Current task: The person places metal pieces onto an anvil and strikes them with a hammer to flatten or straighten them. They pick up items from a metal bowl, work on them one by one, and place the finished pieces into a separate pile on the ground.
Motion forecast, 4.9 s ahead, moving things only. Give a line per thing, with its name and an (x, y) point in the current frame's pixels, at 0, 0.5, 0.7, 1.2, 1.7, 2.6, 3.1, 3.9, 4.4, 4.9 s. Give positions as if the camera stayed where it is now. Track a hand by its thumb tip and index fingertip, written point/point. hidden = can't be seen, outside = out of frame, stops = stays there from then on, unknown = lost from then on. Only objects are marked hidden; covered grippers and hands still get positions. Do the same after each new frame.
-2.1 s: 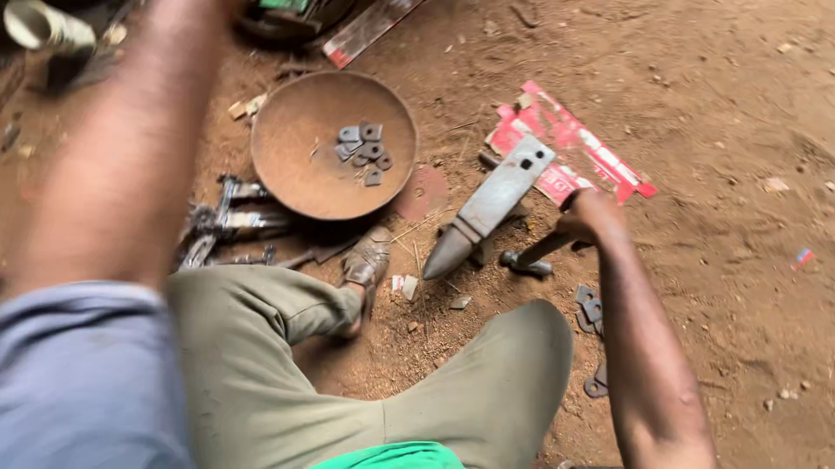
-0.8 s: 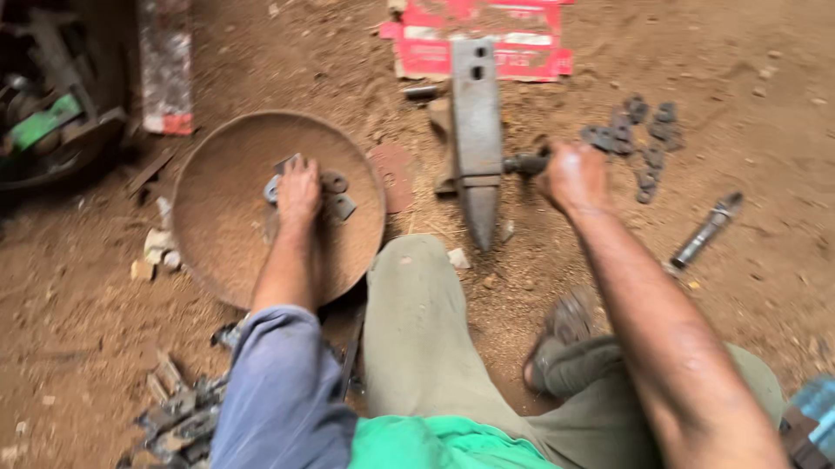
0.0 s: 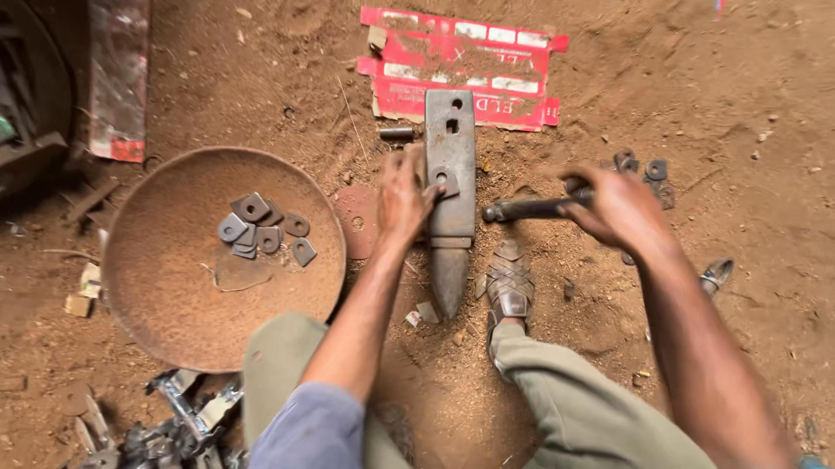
ball-peen hammer: (535, 208) (520, 248) (533, 245) (492, 208) (682, 249) (489, 210) (486, 210) (558, 196) (502, 171) (597, 203)
small metal plate with hole: (445, 182) (432, 178) (431, 177) (430, 180) (416, 168) (431, 183) (431, 185) (423, 182) stops
left hand: (443, 185)/(418, 151) (433, 192)/(406, 161) (433, 188)/(404, 162) (434, 190)/(403, 161) (423, 178)/(395, 158) (428, 188)/(389, 175) (427, 190)/(382, 169) (414, 189)/(373, 168) (419, 194)/(380, 172) (428, 185)/(376, 161)
right hand: (567, 212)/(567, 185) (535, 284)/(548, 262) (529, 274)/(538, 268) (515, 240)/(521, 233) (589, 275)/(592, 243) (512, 238)/(520, 231) (517, 243)/(519, 233) (561, 258)/(556, 243) (515, 234)/(526, 184) (575, 282)/(602, 232)

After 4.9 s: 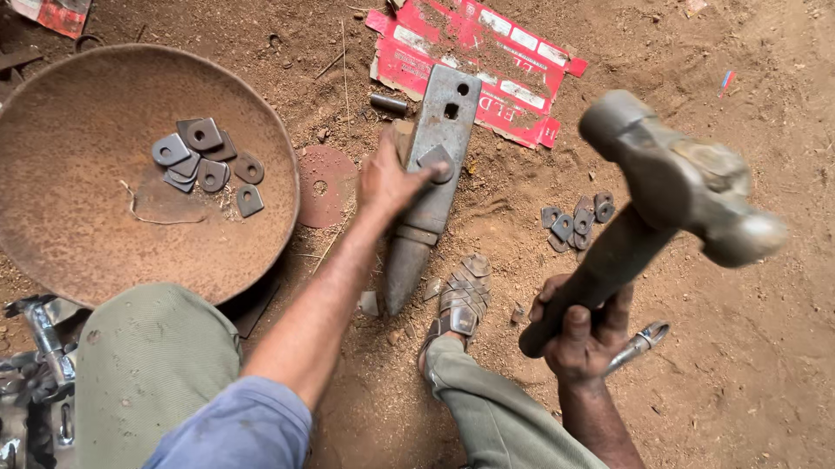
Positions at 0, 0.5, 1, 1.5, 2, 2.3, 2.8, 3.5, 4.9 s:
ball-peen hammer: (626, 241) (597, 230) (619, 230) (540, 205) (550, 239) (544, 232) (490, 216) (499, 264) (508, 259)
small metal plate with hole: (437, 164) (438, 164) (438, 166) (439, 178) (439, 151) (440, 160) (449, 154) (463, 145) hidden
small metal plate with hole: (248, 201) (248, 201) (248, 201) (248, 201) (248, 201) (248, 201) (248, 201) (248, 201) (272, 192)
left hand: (441, 169)/(394, 127) (439, 189)/(424, 153) (437, 179)/(393, 144) (440, 187)/(399, 151) (421, 156)/(418, 150) (416, 198)/(431, 171) (426, 213)/(437, 175) (455, 153)/(464, 142) (268, 186)/(249, 174)
right hand: (577, 313)/(623, 272) (560, 305)/(608, 267) (565, 311)/(611, 275) (535, 264)/(559, 217) (542, 283)/(565, 244) (537, 282)/(561, 239) (508, 274)/(531, 231) (500, 299)/(523, 279) (503, 287)/(526, 290)

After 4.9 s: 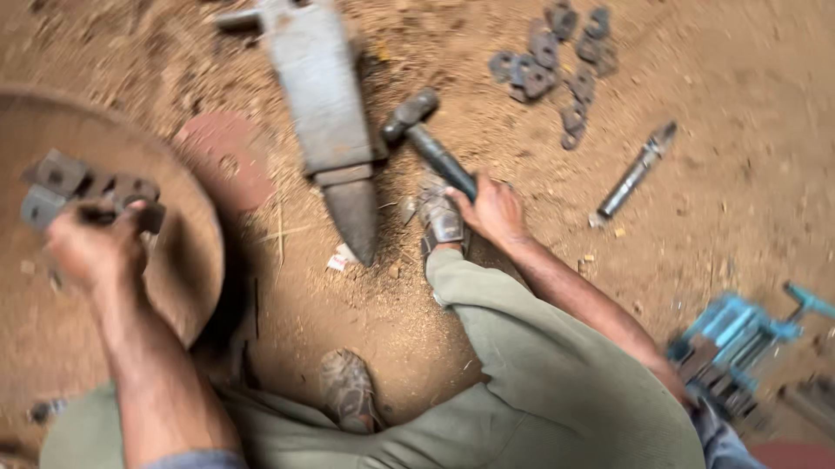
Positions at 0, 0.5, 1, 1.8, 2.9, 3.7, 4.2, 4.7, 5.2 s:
ball-peen hammer: (441, 159) (435, 171) (455, 165) (465, 142) (503, 127) (514, 69) (575, 167) (540, 50) (574, 126)
small metal plate with hole: (147, 216) (305, 125) (321, 116) (324, 117) (323, 109) (327, 101) (327, 100) (324, 102) (324, 95)
left hand: (140, 211)/(110, 209) (299, 125)/(283, 117) (319, 127)/(249, 92) (338, 138)/(281, 103) (322, 134)/(279, 112) (330, 129)/(272, 98) (304, 127)/(238, 95) (312, 126)/(258, 111) (332, 121)/(275, 98)
right hand: (447, 191)/(475, 181) (448, 205)/(471, 189) (461, 220)/(469, 207) (469, 230)/(471, 224) (490, 225)/(481, 210) (487, 201)/(475, 184) (476, 232)/(473, 209) (514, 189)/(497, 180) (521, 238)/(505, 201)

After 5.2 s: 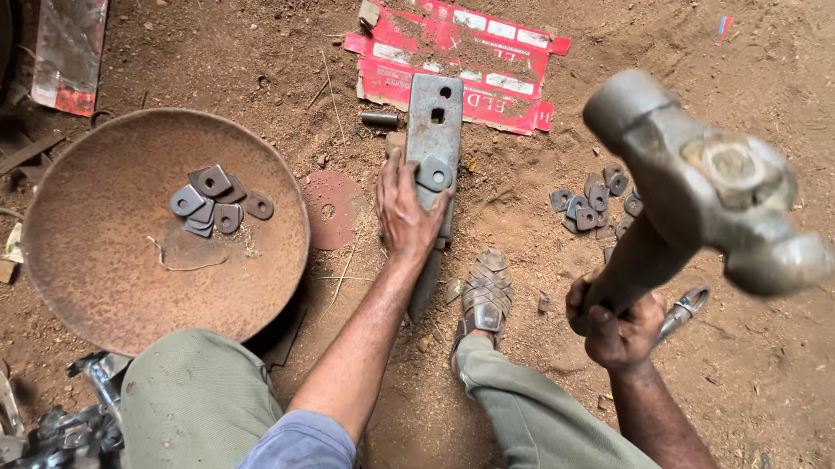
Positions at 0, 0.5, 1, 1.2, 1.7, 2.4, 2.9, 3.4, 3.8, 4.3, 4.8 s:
ball-peen hammer: (659, 234) (712, 300) (556, 211) (567, 223) (561, 233) (549, 228) (503, 258) (502, 261) (493, 258) (496, 257) (531, 234)
small metal plate with hole: (434, 175) (438, 173) (437, 175) (438, 175) (421, 189) (413, 182) (570, 194) stops
small rusty metal plate with hole: (258, 206) (258, 206) (258, 206) (258, 206) (258, 206) (258, 206) (258, 206) (258, 206) (257, 211) (386, 172) (422, 174)
left hand: (449, 191)/(415, 163) (441, 187)/(402, 139) (441, 192)/(398, 136) (438, 199)/(418, 159) (403, 182)/(395, 154) (412, 185)/(400, 179) (465, 197)/(461, 168) (252, 197)/(231, 193) (273, 212)/(238, 207) (397, 180)/(392, 167) (422, 185)/(388, 162)
right hand: (600, 307)/(586, 281) (586, 320)/(577, 279) (553, 285)/(548, 288) (561, 293)/(555, 293) (560, 300)/(552, 299) (541, 285)/(543, 283) (509, 302)/(532, 286) (505, 303)/(527, 295) (497, 303)/(516, 295) (502, 302)/(524, 306) (518, 303)/(522, 301)

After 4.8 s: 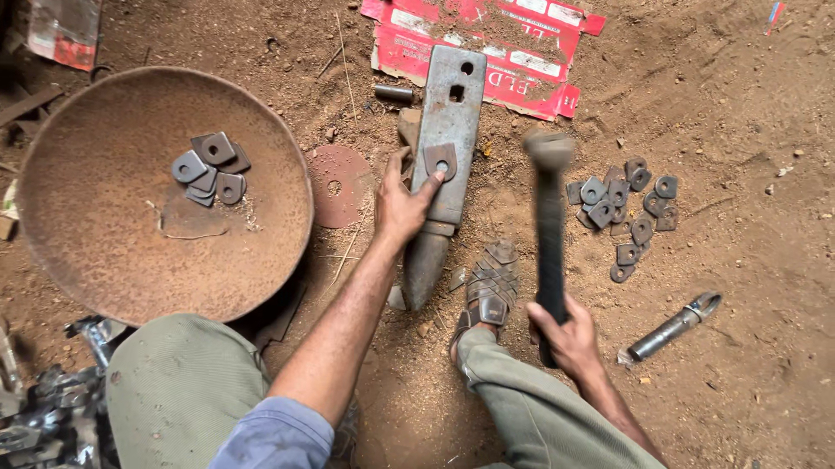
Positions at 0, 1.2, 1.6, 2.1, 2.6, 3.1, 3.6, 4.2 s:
ball-peen hammer: (551, 234) (677, 159) (752, 306) (621, 176) (752, 309) (598, 162) (742, 322) (504, 205)
left hand: (440, 174)/(405, 147) (447, 183)/(414, 148) (437, 172)/(403, 136) (446, 166)/(413, 131) (440, 165)/(388, 122) (443, 176)/(406, 142) (440, 174)/(419, 141) (429, 167)/(388, 134)
right hand: (531, 306)/(534, 303) (620, 277)/(595, 271) (625, 339)/(607, 291) (583, 290)/(577, 279) (621, 314)/(641, 277) (572, 254)/(577, 237) (637, 340)/(659, 280) (514, 238)/(523, 235)

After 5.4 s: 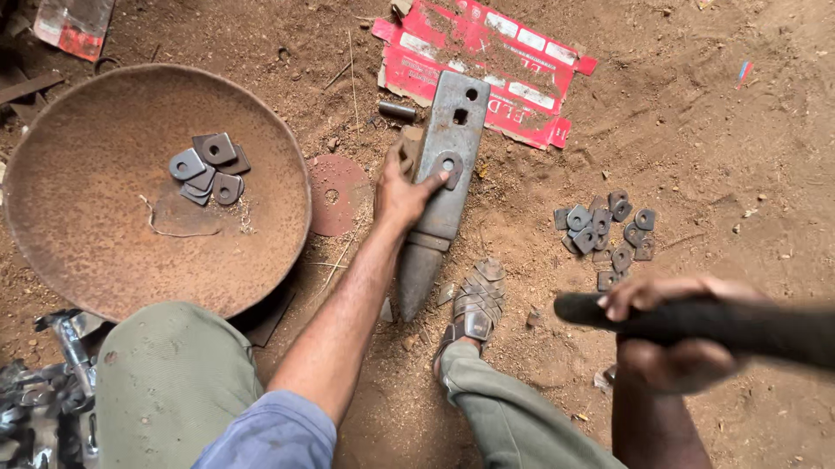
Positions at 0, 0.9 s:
ball-peen hammer: (757, 328) (508, 194)
right hand: (695, 353)/(713, 292) (522, 237)/(531, 226)

